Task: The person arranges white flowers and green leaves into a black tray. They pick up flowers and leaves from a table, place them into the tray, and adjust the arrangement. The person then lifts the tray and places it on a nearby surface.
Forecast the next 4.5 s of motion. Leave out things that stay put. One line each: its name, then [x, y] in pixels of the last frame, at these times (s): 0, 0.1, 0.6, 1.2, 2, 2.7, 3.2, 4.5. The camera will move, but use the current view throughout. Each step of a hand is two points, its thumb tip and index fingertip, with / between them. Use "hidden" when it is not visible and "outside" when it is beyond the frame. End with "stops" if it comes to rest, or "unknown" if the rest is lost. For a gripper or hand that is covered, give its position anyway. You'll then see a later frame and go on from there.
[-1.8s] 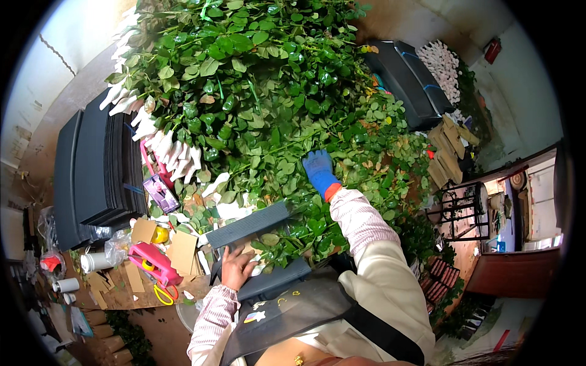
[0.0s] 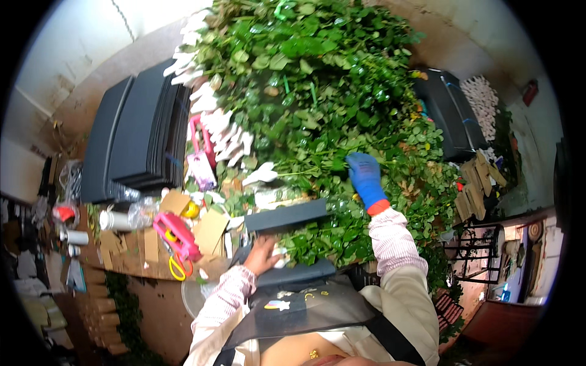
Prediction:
white-capped rose stem: [320, 168] [319, 155] [317, 166] [317, 166] [317, 166] hidden hidden hidden
white-capped rose stem: hidden hidden [296, 69] [310, 140] [343, 223] hidden hidden hidden
white-capped rose stem: hidden hidden hidden hidden hidden [298, 40] [322, 134] [312, 184]
left hand: [281, 256]/[278, 239] [280, 256]/[278, 238] [282, 257]/[279, 239] [279, 251]/[278, 238] [279, 244]/[276, 234] stops
right hand: [352, 168]/[348, 156] [344, 157]/[338, 140] [318, 90]/[319, 84] [367, 156]/[366, 144] [376, 213]/[375, 207] [320, 37]/[319, 37] [342, 135]/[337, 123] [359, 181]/[344, 174]

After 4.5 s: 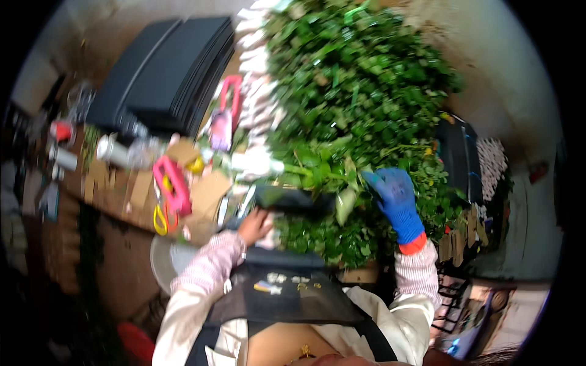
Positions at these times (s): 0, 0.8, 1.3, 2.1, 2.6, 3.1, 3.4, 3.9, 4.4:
white-capped rose stem: [331, 176] [340, 215] hidden hidden hidden hidden hidden hidden hidden
left hand: [272, 226]/[269, 211] [277, 223]/[272, 214] [273, 210]/[272, 209] [264, 211]/[262, 216] [257, 227]/[249, 231] [249, 222]/[250, 229] [246, 237]/[237, 240] [257, 235]/[256, 238] [235, 245]/[230, 237]
right hand: [374, 187]/[364, 176] [292, 217]/[299, 211] [293, 217]/[297, 207] [289, 219]/[295, 213] [287, 233]/[294, 215] [289, 234]/[296, 217] [286, 236]/[292, 223] [285, 243]/[288, 241] [285, 242]/[289, 242]

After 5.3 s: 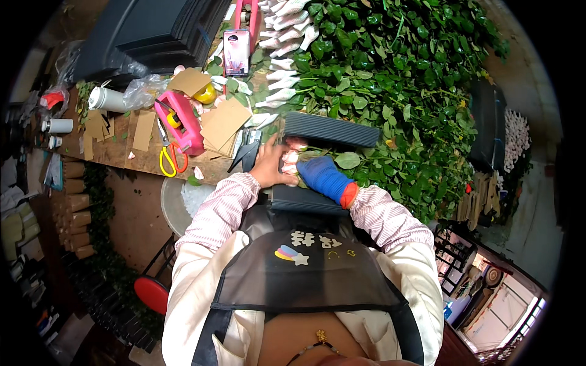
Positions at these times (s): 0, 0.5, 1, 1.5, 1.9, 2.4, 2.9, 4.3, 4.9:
black corrugated wrapping sheet: [330, 135] [330, 135] [330, 135] [330, 135] [330, 135] [330, 135] [330, 135] [369, 93] [336, 111]
left hand: [294, 181]/[287, 148] [294, 174]/[290, 150] [298, 164]/[291, 154] [297, 159]/[286, 143] [298, 155]/[288, 145] [296, 158]/[289, 147] [294, 156]/[281, 134] [276, 157]/[265, 146] [290, 171]/[283, 165]
right hand: [301, 172]/[305, 168] [303, 163]/[304, 155] [309, 158]/[314, 149] [309, 154]/[309, 151] [308, 148]/[314, 148] [300, 149]/[303, 143] [296, 152]/[297, 145] [352, 164]/[350, 161] [313, 187]/[306, 182]

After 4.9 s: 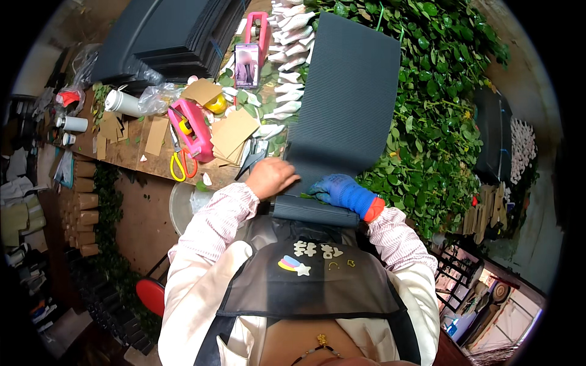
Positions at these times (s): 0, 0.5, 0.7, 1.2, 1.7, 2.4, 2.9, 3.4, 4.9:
black corrugated wrapping sheet: [341, 124] [333, 126] [325, 135] [329, 130] [327, 141] stops
brown cardboard piece: [234, 132] [234, 132] [234, 132] [234, 136] [284, 176] [307, 175] [305, 177] [311, 174] [311, 181]
bunch of white-capped roses: hidden hidden hidden hidden hidden hidden hidden [376, 122] [412, 121]
left hand: [295, 181]/[289, 176] [311, 191]/[319, 166] [315, 190]/[318, 166] [317, 185]/[323, 162] [315, 189]/[319, 168] [308, 183]/[314, 169] [298, 180]/[299, 176] stops
right hand: [317, 197]/[311, 192] [309, 164]/[308, 144] [307, 152]/[310, 133] [243, 145]/[240, 138] [293, 180]/[300, 166] [317, 173]/[319, 176] [312, 173]/[323, 178] [369, 140]/[370, 108] [456, 136]/[458, 123]

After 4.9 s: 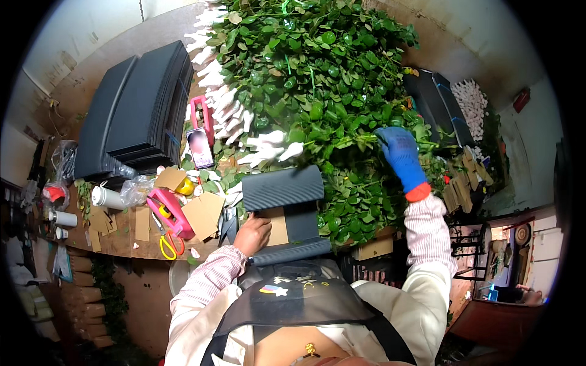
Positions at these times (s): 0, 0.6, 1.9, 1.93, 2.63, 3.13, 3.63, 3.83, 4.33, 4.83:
bunch of white-capped roses: [343, 144] [340, 121] [347, 157] [346, 162] [330, 208] [337, 219] [335, 212] [359, 205] [341, 141] [327, 152]
left hand: [268, 233]/[270, 226] [267, 232]/[270, 226] [267, 238]/[265, 217] [267, 239]/[265, 218] [270, 242]/[261, 220] [273, 243]/[272, 225] [263, 244]/[266, 234] [264, 245]/[267, 237] [270, 245]/[267, 236] [273, 248]/[269, 238]
right hand: [386, 136]/[382, 124] [378, 108]/[376, 97] [402, 169]/[396, 164] [402, 170]/[396, 165] [372, 214]/[374, 212] [371, 223]/[372, 219] [354, 213]/[346, 203] [385, 194]/[379, 190] [384, 150]/[376, 140] [350, 152]/[347, 147]

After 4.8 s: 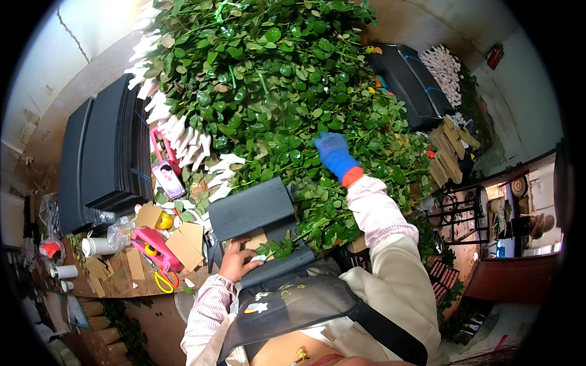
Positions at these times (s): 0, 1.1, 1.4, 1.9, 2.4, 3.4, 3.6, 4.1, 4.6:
white-capped rose stem: hidden [314, 189] [325, 216] [319, 221] hidden hidden hidden hidden hidden
white-capped rose stem: hidden hidden hidden hidden [298, 116] [302, 218] [303, 217] [305, 216] hidden
left hand: [261, 264]/[255, 255] [260, 262]/[247, 239] [260, 262]/[249, 237] [258, 257]/[252, 249] [252, 257]/[253, 248] [260, 250]/[253, 236] [261, 249]/[252, 234] [254, 242]/[244, 233] [255, 244]/[242, 233]
right hand: [321, 150]/[317, 144] [362, 180]/[357, 170] [352, 210]/[349, 204] [305, 134]/[300, 124] [319, 114]/[315, 111] [336, 208]/[327, 200] [335, 205]/[327, 197] [330, 203]/[322, 197] [324, 183]/[316, 175]

